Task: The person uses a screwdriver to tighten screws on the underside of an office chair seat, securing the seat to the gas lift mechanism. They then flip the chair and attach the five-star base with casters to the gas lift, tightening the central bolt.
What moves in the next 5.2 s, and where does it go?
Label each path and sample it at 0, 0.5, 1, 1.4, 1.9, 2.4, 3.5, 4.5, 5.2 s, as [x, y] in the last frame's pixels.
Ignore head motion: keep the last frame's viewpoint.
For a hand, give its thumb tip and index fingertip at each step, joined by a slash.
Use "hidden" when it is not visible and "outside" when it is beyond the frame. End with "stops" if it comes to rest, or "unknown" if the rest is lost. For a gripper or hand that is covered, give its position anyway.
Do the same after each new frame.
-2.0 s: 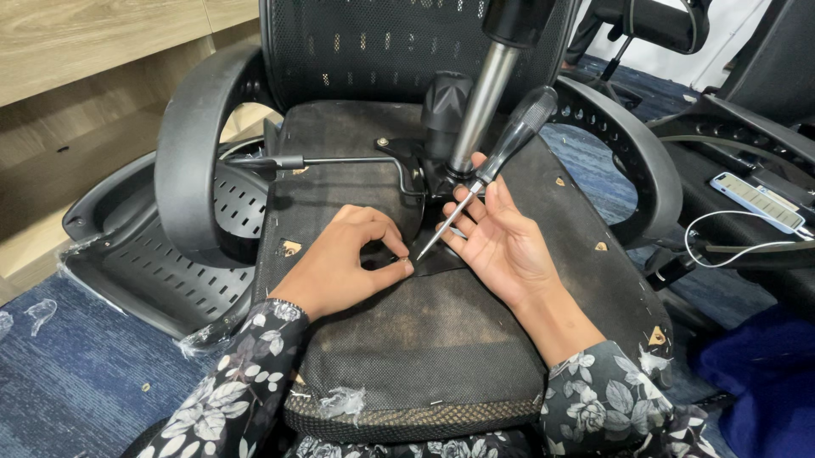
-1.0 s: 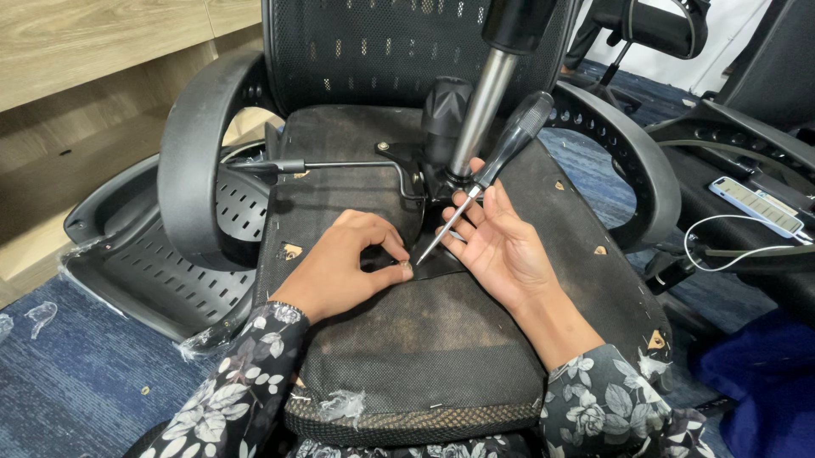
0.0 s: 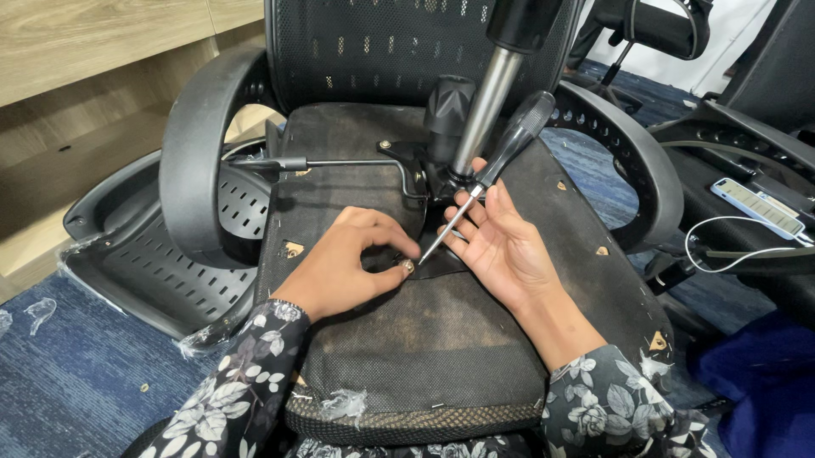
left hand: [406, 275]/[412, 258] [397, 269]/[411, 259] [397, 268]/[393, 265] [400, 271]/[407, 260] [401, 271]/[407, 249] [408, 273]/[398, 260] stops

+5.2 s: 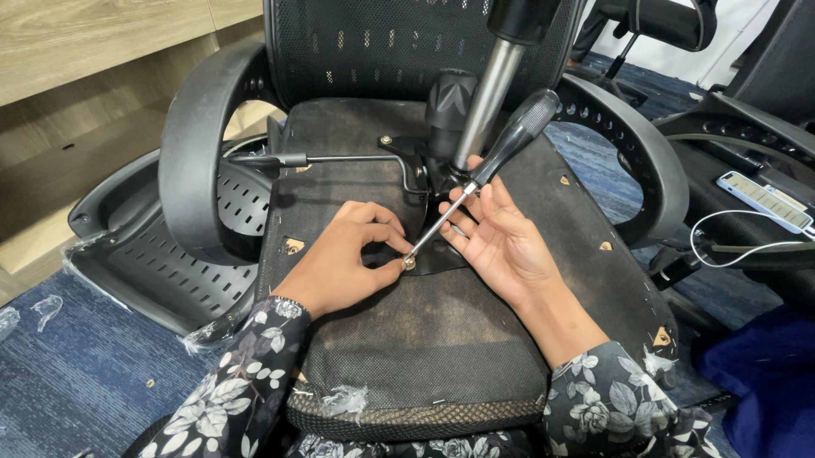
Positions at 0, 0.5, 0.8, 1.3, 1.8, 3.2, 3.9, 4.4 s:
right hand: [487, 191]/[467, 160] [497, 187]/[483, 153] [493, 187]/[478, 154] stops

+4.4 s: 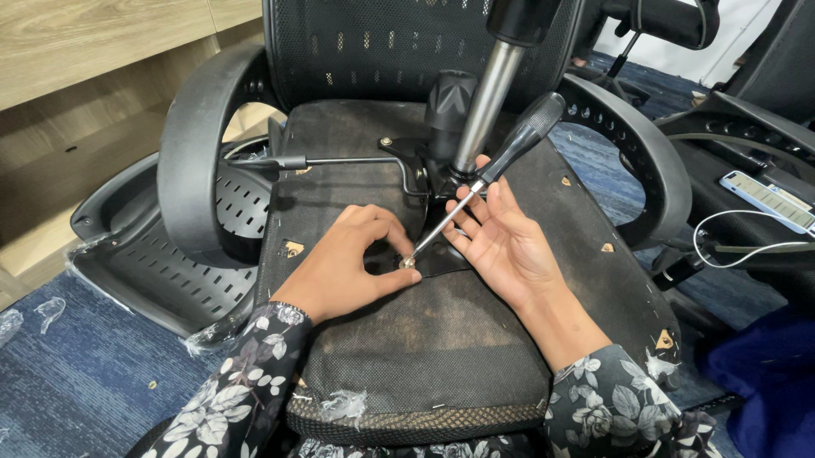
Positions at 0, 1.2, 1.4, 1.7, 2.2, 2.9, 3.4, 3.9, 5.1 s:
black-handled screwdriver: [489, 173] [490, 174] [490, 174] [490, 173] [490, 174] [491, 174] [493, 174] [489, 197] [486, 208]
left hand: [409, 279]/[401, 261] [409, 271]/[401, 261] [408, 273]/[410, 243] [407, 271]/[408, 258] [402, 268]/[400, 256] [401, 272]/[413, 256] [407, 269]/[407, 259] [408, 273]/[410, 243] [412, 269]/[414, 253]
right hand: [494, 190]/[478, 159] [494, 190]/[478, 159] [494, 190]/[480, 159] [494, 191]/[477, 160] [493, 191]/[477, 159] [494, 191]/[480, 158] [499, 188]/[482, 159] [501, 187]/[497, 187] [490, 189]/[492, 198]

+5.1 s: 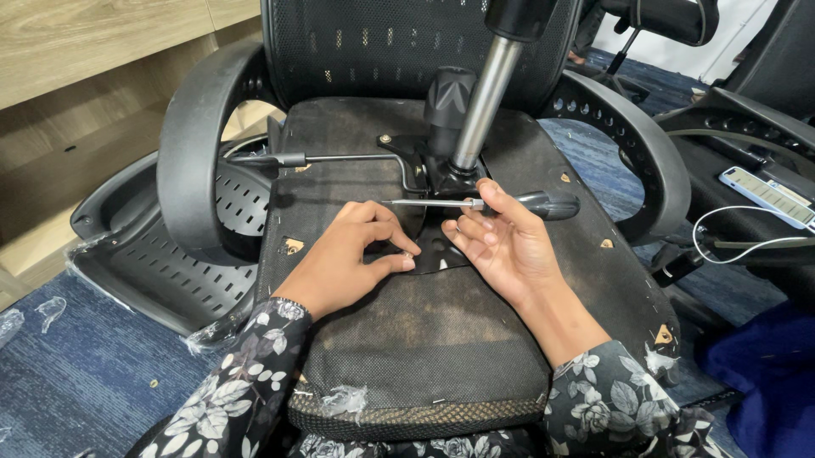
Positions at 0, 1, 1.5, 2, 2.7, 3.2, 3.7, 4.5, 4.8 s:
black-handled screwdriver: [484, 205] [484, 206] [484, 206] [485, 206] [488, 207] [501, 209] [501, 208] [523, 200] [543, 219]
small brass screw: [409, 257] hidden hidden [387, 233] [388, 234] [388, 230] hidden hidden hidden
small brass washer: hidden hidden [396, 266] [396, 266] [396, 266] [398, 262] [430, 246] stops
left hand: [410, 267]/[412, 251] [413, 269]/[406, 258] [402, 246]/[399, 238] [388, 236]/[390, 216] [385, 244]/[392, 214] [392, 272]/[403, 259] [433, 255]/[431, 240] [434, 251]/[438, 234] [396, 231]/[400, 219]
right hand: [488, 186]/[490, 195] [489, 190]/[490, 196] [489, 190]/[486, 194] [490, 189]/[487, 194] [494, 191]/[493, 200] [499, 195]/[502, 197] [506, 193]/[511, 200] [515, 185]/[517, 192] [536, 191]/[528, 210]

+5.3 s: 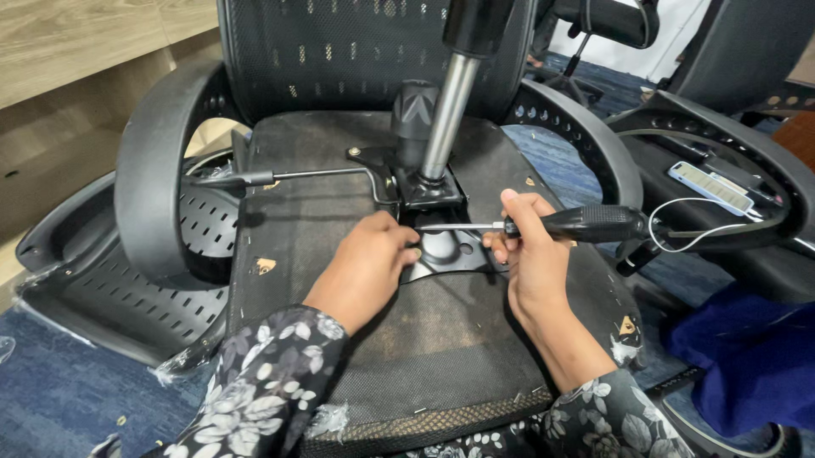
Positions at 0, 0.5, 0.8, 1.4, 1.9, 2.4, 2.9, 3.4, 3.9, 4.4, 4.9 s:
black-handled screwdriver: [527, 226] [543, 240] [537, 246] [467, 240] [464, 273] [461, 279] [416, 276] [419, 268] [418, 269] [418, 269] [451, 244]
small brass washer: [401, 244] [390, 235] [384, 230] [407, 250] [397, 257] [388, 265] [378, 272] stops
left hand: [414, 251]/[413, 242] [410, 241]/[409, 241] [382, 220]/[390, 230] [391, 242]/[408, 247] [363, 244]/[379, 229] [372, 257]/[372, 236] [355, 255]/[352, 231] [363, 259]/[360, 230] [367, 260]/[363, 230] [366, 261]/[363, 232] [375, 264]/[371, 228]
right hand: [510, 195]/[512, 219] [523, 207]/[525, 233] [516, 217]/[517, 238] [410, 240]/[430, 225] [445, 276]/[446, 270] [429, 279]/[438, 275] [392, 281]/[392, 270] [387, 280]/[399, 271] [381, 282]/[401, 271] [386, 279]/[397, 268] [407, 246]/[425, 247]

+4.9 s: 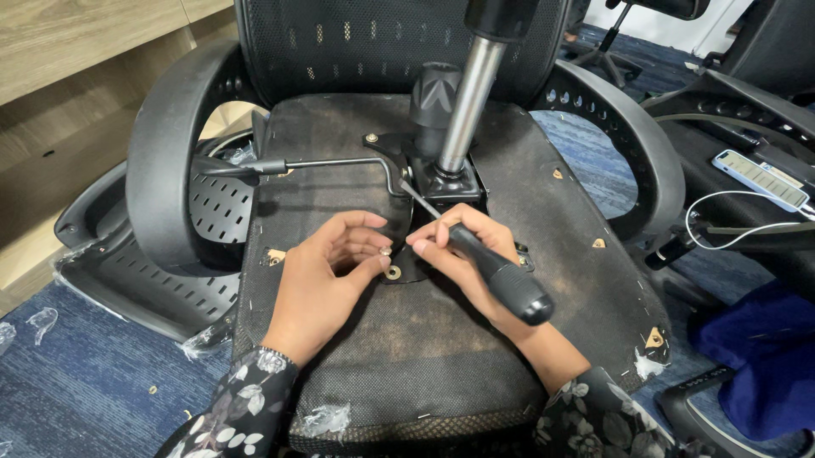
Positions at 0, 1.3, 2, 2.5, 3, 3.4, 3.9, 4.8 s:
black-handled screwdriver: [466, 242] [486, 232] [489, 233] stops
small brass screw: [385, 252] [393, 265] stops
left hand: [384, 261]/[380, 222] [396, 270]/[403, 222] [405, 274]/[394, 219] [396, 272]/[403, 232] [395, 272]/[400, 222] [397, 274]/[400, 226] [395, 275]/[405, 225] [407, 279]/[396, 218]
right hand: [419, 243]/[437, 245] [447, 216]/[446, 231] [449, 216]/[448, 233] [449, 216]/[448, 233] [449, 217]/[448, 234] [450, 216]/[449, 233] [456, 213]/[452, 234] [458, 210]/[448, 236]

